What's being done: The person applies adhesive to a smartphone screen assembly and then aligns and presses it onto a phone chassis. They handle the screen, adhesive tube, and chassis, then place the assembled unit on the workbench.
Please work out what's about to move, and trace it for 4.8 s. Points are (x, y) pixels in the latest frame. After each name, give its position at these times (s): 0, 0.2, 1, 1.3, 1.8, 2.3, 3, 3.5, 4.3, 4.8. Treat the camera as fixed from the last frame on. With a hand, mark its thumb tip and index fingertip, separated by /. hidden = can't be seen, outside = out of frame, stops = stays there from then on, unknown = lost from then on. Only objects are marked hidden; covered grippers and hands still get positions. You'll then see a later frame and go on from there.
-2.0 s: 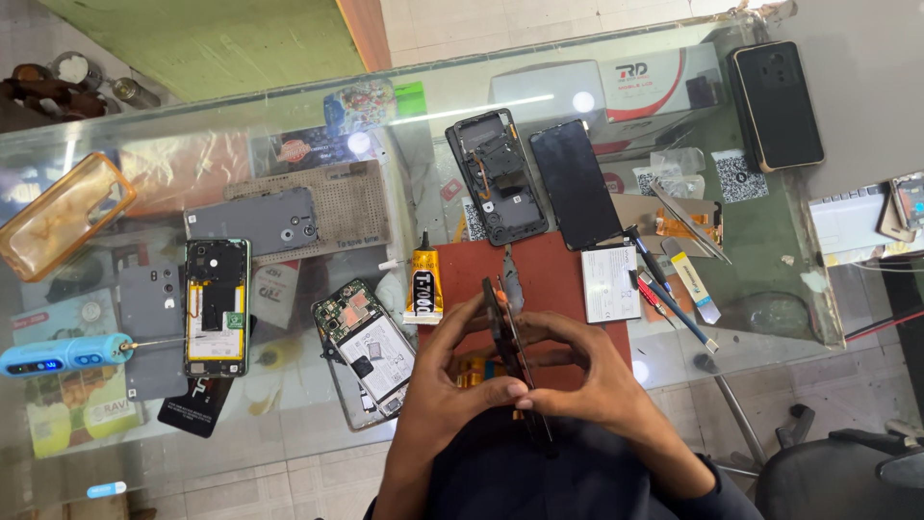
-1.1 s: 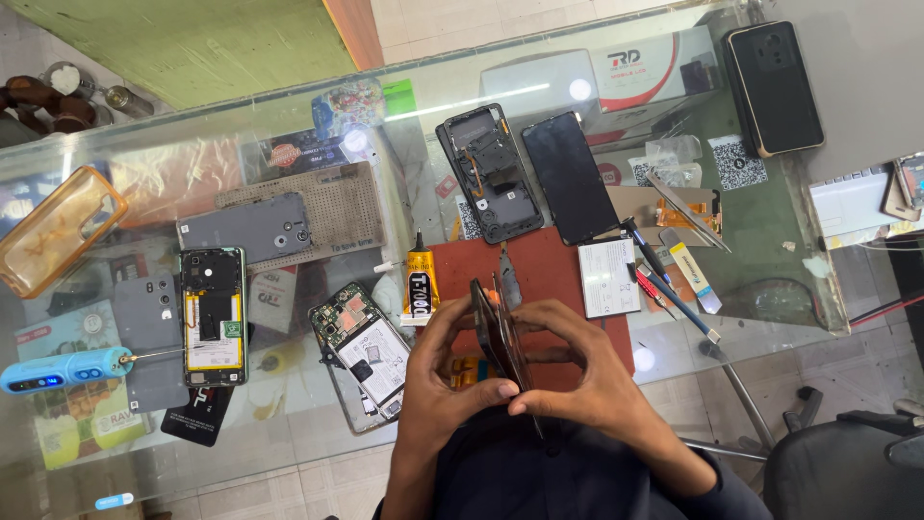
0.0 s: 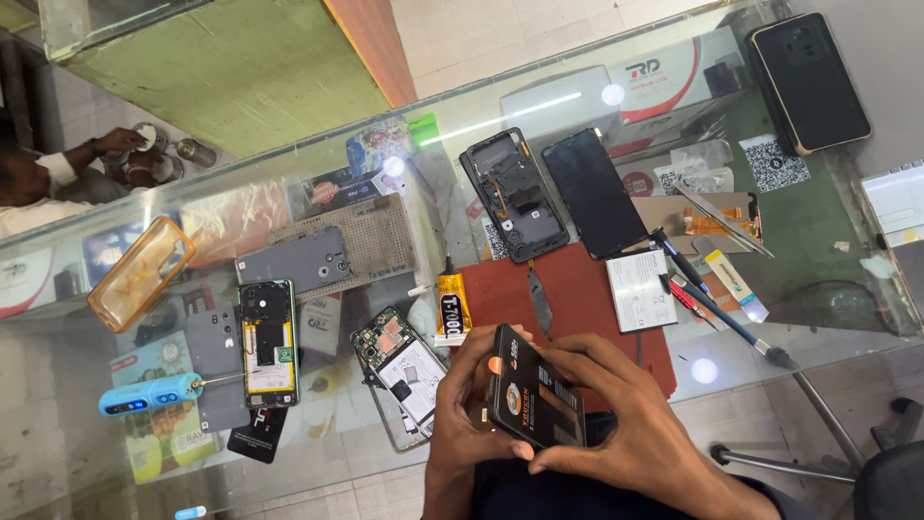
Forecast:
phone chassis with new labelled screen: (536, 393) (535, 394) (529, 398) (516, 399) (431, 410) (435, 396) (434, 390) (440, 383) (435, 384) (404, 406)
left hand: (533, 457)/(513, 332) (529, 459)/(512, 334) (517, 454)/(506, 336) (464, 418)/(493, 329) (380, 451)/(401, 335) (382, 438)/(399, 326) (381, 426)/(405, 324) (394, 417)/(416, 318) (387, 423)/(404, 319) (349, 452)/(376, 339)
right hand: (533, 471)/(536, 349) (532, 473)/(538, 354) (518, 475)/(534, 355) (541, 496)/(568, 323) (577, 366)/(591, 263) (558, 359)/(571, 285) (743, 288)/(639, 234) (528, 385)/(514, 311) (529, 405)/(510, 357) (667, 331)/(625, 246)

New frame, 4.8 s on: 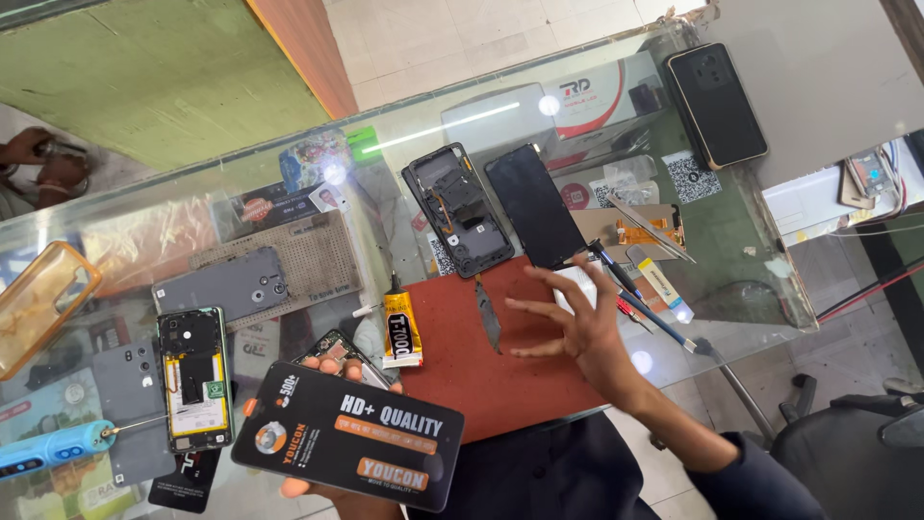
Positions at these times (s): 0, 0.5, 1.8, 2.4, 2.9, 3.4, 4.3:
phone chassis with new labelled screen: (348, 436) (355, 429) outside (328, 492) (401, 447) (434, 346) (435, 353)
left hand: (288, 495)/(315, 368) (292, 489)/(318, 363) outside/(230, 450) outside/(276, 435) (344, 512)/(354, 369) (407, 353)/(378, 305) (385, 347)/(365, 327)
right hand: (600, 344)/(560, 263) (485, 438)/(454, 378) (465, 516)/(402, 462) (627, 402)/(527, 363) (511, 450)/(476, 433) (503, 372)/(487, 357) (499, 368)/(488, 353)

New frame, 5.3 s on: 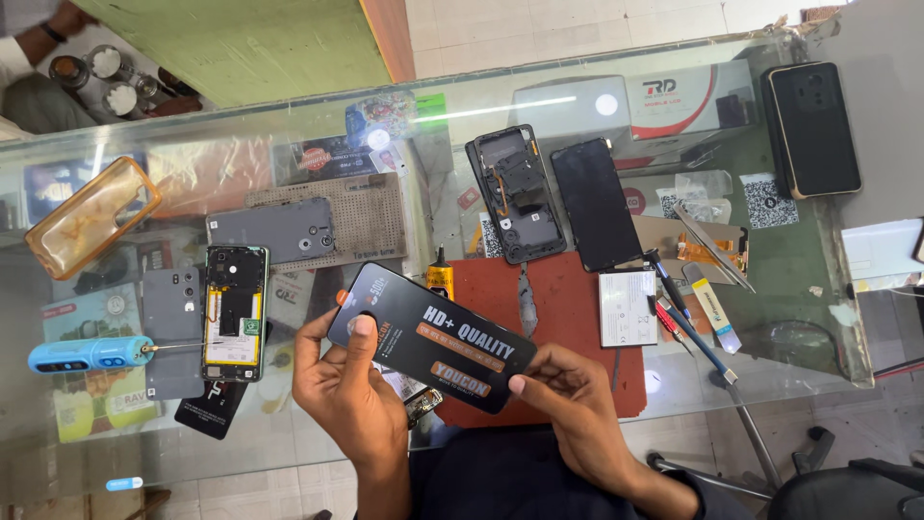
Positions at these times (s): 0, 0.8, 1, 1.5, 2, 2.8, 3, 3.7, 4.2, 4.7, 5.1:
phone chassis with new labelled screen: (432, 337) (444, 329) (453, 331) (504, 364) (527, 381) (547, 385) stops
left hand: (363, 322)/(342, 309) (395, 329)/(368, 308) (406, 335)/(380, 315) (436, 367)/(415, 356) (487, 395)/(498, 378) (505, 423)/(514, 381) (504, 427)/(508, 385) (521, 427)/(513, 391) (542, 432)/(537, 400) (581, 412)/(557, 390) (529, 419)/(514, 402)
right hand: (517, 382)/(516, 382) (512, 364)/(503, 354) (521, 360)/(510, 353) (583, 361)/(579, 337) (615, 397)/(595, 374) (621, 417)/(595, 392) (589, 417)/(563, 394) (564, 401)/(527, 387) (537, 381)/(527, 371) (548, 362)/(538, 352) (547, 384)/(540, 371)

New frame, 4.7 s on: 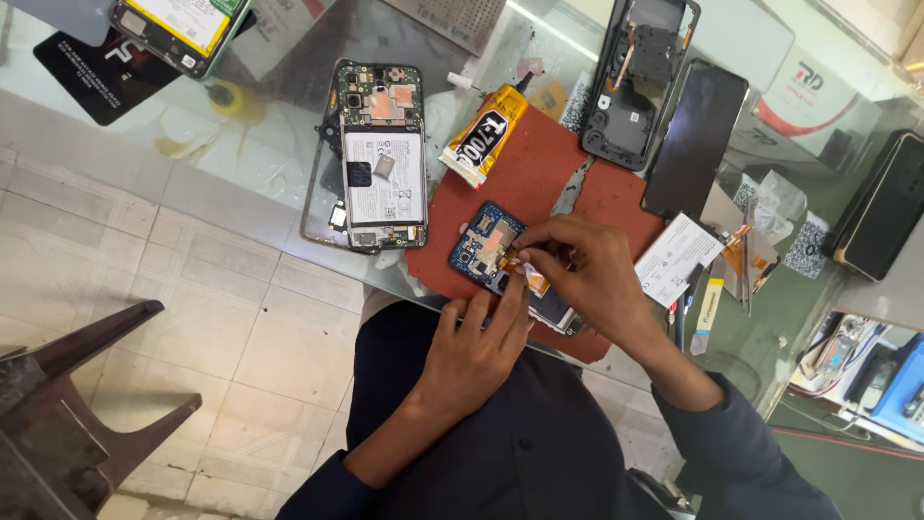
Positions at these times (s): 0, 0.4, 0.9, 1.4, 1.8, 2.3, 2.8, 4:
phone chassis with new labelled screen: (517, 269) (515, 269) (518, 273) (517, 274) (518, 273) (520, 274) (523, 268) (499, 278)
white phone battery: (676, 259) (676, 259) (676, 259) (676, 259) (676, 259) (676, 259) (676, 259) (680, 308)
left hand: (525, 318)/(518, 286) (479, 296)/(478, 270) (483, 264)/(474, 240) (493, 261)/(472, 231) (494, 264)/(473, 230) (497, 260)/(473, 231) (486, 249)/(474, 236) (516, 336)/(554, 296)
right hand: (524, 255)/(521, 240) (516, 274)/(518, 257) (517, 272)/(527, 261) (509, 269)/(523, 262) (508, 268)/(523, 262) (523, 269)/(521, 249) (535, 312)/(509, 269) (623, 318)/(691, 314)

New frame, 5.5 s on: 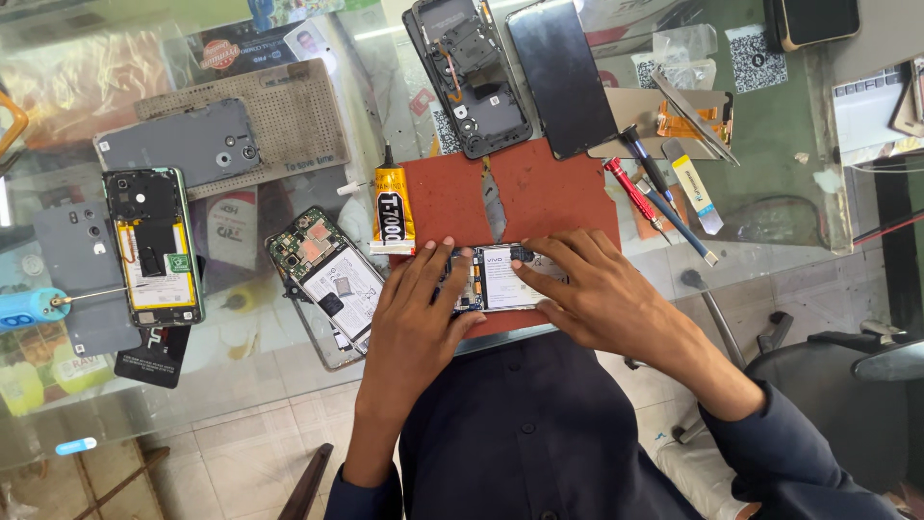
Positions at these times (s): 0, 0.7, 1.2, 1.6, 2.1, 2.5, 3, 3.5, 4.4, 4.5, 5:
phone chassis with new labelled screen: (481, 280) (508, 276) (507, 275) (500, 260) (507, 242) (529, 238) (503, 251) (502, 272) (514, 266) stops
white phone battery: (513, 277) (528, 275) (529, 271) (525, 257) (522, 247) (520, 249) (518, 253) (525, 265) (543, 261) stops
left hand: (482, 317)/(470, 256) (513, 323)/(511, 283) (517, 319)/(535, 277) (523, 276)/(534, 247) (523, 236)/(527, 208) unknown
right hand: (543, 309)/(519, 268) (604, 280)/(589, 259) (600, 297)/(580, 259) (579, 281)/(575, 250) (566, 275)/(563, 246) (565, 254)/(567, 237) (568, 269)/(567, 244) (607, 295)/(599, 254) stops

